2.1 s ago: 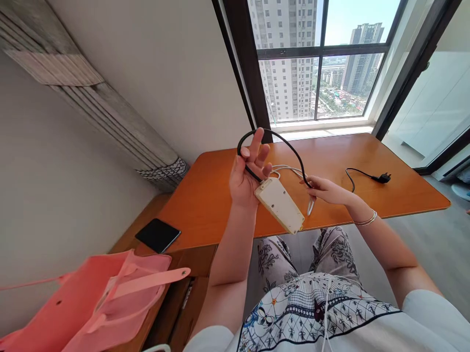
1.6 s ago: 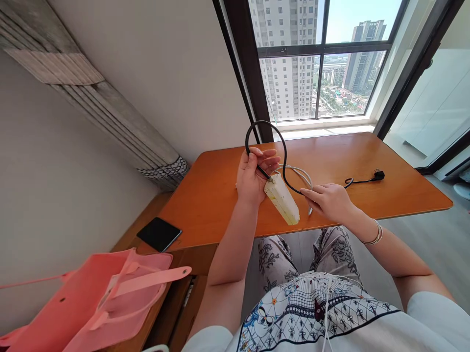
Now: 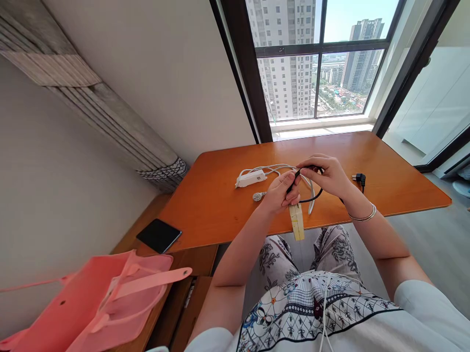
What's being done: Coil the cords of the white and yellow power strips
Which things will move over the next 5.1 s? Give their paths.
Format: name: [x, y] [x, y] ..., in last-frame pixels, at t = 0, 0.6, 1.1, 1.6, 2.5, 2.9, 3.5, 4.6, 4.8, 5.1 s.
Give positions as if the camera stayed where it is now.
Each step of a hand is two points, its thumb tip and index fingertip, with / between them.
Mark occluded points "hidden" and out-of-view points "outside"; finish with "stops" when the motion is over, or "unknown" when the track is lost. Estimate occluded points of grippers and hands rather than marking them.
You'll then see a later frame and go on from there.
yellow power strip with black cord: [297, 220] [298, 223] [297, 223] [299, 221] [299, 220] [284, 199] [292, 215] [285, 245] [287, 243] [290, 241]
left hand: [296, 168]/[297, 184] [293, 180]/[295, 189] [283, 168]/[281, 186] [285, 178]/[286, 189] [289, 186]/[299, 185] [273, 175]/[277, 176] [292, 181]/[294, 178] [285, 192]/[283, 205] [280, 178]/[279, 199] [272, 171]/[278, 193]
right hand: [300, 170]/[295, 170] [305, 167]/[300, 173] [317, 162]/[309, 175] [311, 169]/[305, 172] [303, 180]/[300, 180] [311, 204]/[306, 193] [300, 205]/[299, 213] [319, 183]/[314, 193] [319, 183]/[307, 188] [314, 178]/[302, 183]

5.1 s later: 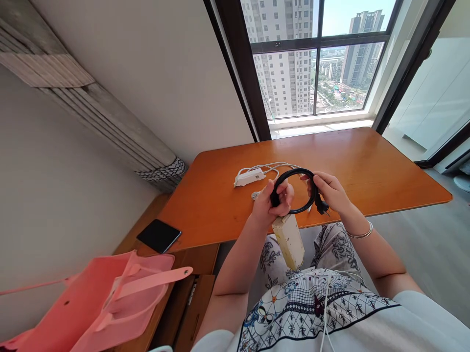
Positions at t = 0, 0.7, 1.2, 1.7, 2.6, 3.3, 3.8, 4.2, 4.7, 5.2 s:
yellow power strip with black cord: [289, 241] [295, 221] [297, 221] [298, 219] [300, 222] [300, 224] [296, 237] [289, 231] [293, 235] [298, 233]
left hand: [269, 170]/[275, 192] [262, 168]/[270, 187] [262, 168]/[270, 188] [268, 172]/[274, 190] [279, 182]/[282, 194] [279, 179]/[280, 196] [271, 173]/[275, 196] [258, 182]/[262, 198] [276, 180]/[276, 197] [277, 178]/[277, 195]
right hand: [312, 176]/[300, 182] [299, 204]/[303, 177] [304, 202]/[306, 184] [317, 205]/[322, 183] [296, 194]/[283, 179] [295, 189]/[301, 166] [315, 210]/[298, 198] [313, 196]/[310, 205] [318, 179]/[307, 190] [315, 183]/[303, 179]

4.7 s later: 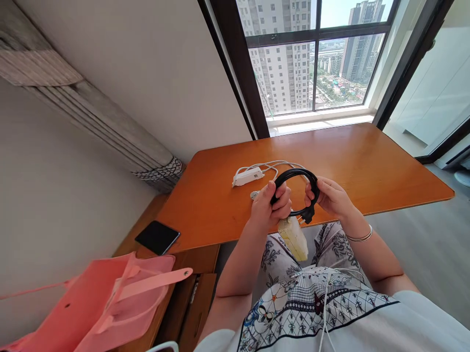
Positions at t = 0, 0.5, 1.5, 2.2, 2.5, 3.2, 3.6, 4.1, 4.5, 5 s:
yellow power strip with black cord: [292, 238] [298, 235] [294, 224] [290, 222] [290, 222] [291, 217] [292, 215] [298, 217] [298, 219] [290, 231]
left hand: [273, 181]/[274, 198] [275, 180]/[276, 196] [268, 169]/[276, 192] [272, 180]/[284, 182] [280, 178]/[284, 186] [279, 170]/[272, 165] [278, 168]/[274, 168] [277, 176]/[282, 170] [290, 193]/[284, 177] [286, 190]/[286, 179]
right hand: [317, 179]/[306, 190] [315, 183]/[302, 178] [310, 184]/[302, 180] [313, 181]/[307, 174] [310, 184]/[305, 176] [287, 219]/[289, 193] [289, 212]/[290, 202] [297, 201]/[300, 192] [296, 205]/[303, 192] [324, 177]/[305, 178]

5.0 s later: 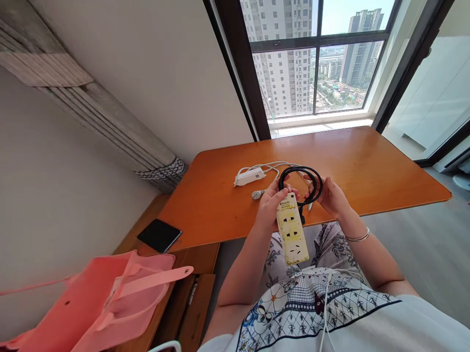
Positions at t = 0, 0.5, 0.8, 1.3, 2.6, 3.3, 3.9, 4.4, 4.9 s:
yellow power strip with black cord: [292, 229] [293, 233] [293, 233] [296, 230] [315, 213] [328, 220] [328, 216] [327, 214] [323, 212]
left hand: [288, 189]/[288, 178] [295, 193]/[294, 180] [295, 198]/[296, 181] [293, 193]/[293, 180] [309, 216]/[306, 197] [313, 217]/[309, 203] [314, 214]/[306, 203] [314, 212]/[306, 201] [313, 213]/[313, 208]
right hand: [325, 176]/[306, 177] [317, 170]/[308, 180] [317, 167]/[312, 185] [313, 167]/[316, 180] [319, 167]/[319, 180] [311, 173]/[312, 187] [315, 182]/[312, 181] [312, 207]/[311, 171] [309, 207]/[311, 174]

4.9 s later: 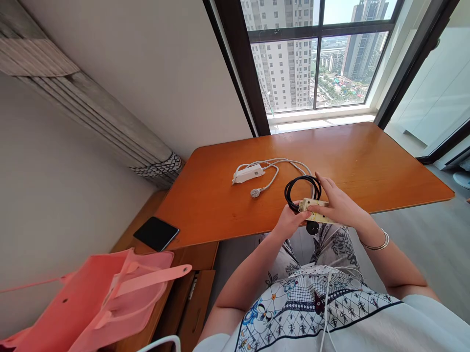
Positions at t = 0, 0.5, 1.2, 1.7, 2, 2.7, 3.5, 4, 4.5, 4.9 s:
yellow power strip with black cord: [323, 211] [324, 190] [333, 192] [336, 193] [335, 195] [335, 195] [371, 149] [356, 138] [352, 138] [350, 139]
left hand: [313, 213]/[313, 207] [309, 202]/[307, 195] [287, 191]/[300, 188] [300, 194]/[305, 198] [298, 190]/[297, 200] [297, 192]/[301, 203] [291, 194]/[292, 193] [291, 196]/[293, 197] stops
right hand: [310, 207]/[312, 173] [321, 205]/[321, 198] [324, 197]/[320, 192] [327, 203]/[322, 199] [325, 204]/[320, 198] [326, 205]/[321, 200] [359, 150]/[360, 149] [348, 145]/[349, 143] unknown

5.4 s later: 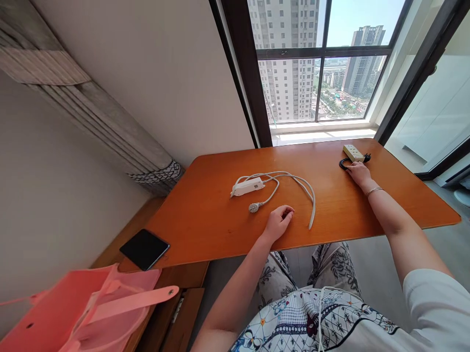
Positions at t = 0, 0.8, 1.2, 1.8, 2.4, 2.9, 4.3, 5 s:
white power strip with white cord: [248, 187] [248, 187] [253, 190] [260, 193] [283, 210] [296, 252] [287, 250] [288, 268]
left hand: [292, 213]/[294, 214] [292, 213]/[295, 213] [277, 205]/[278, 197] [257, 197]/[257, 190] [289, 211]/[287, 197] [292, 217]/[296, 223] [295, 210]/[307, 222] [299, 210]/[307, 219]
right hand: [346, 170]/[344, 170] [325, 194]/[317, 191] unknown

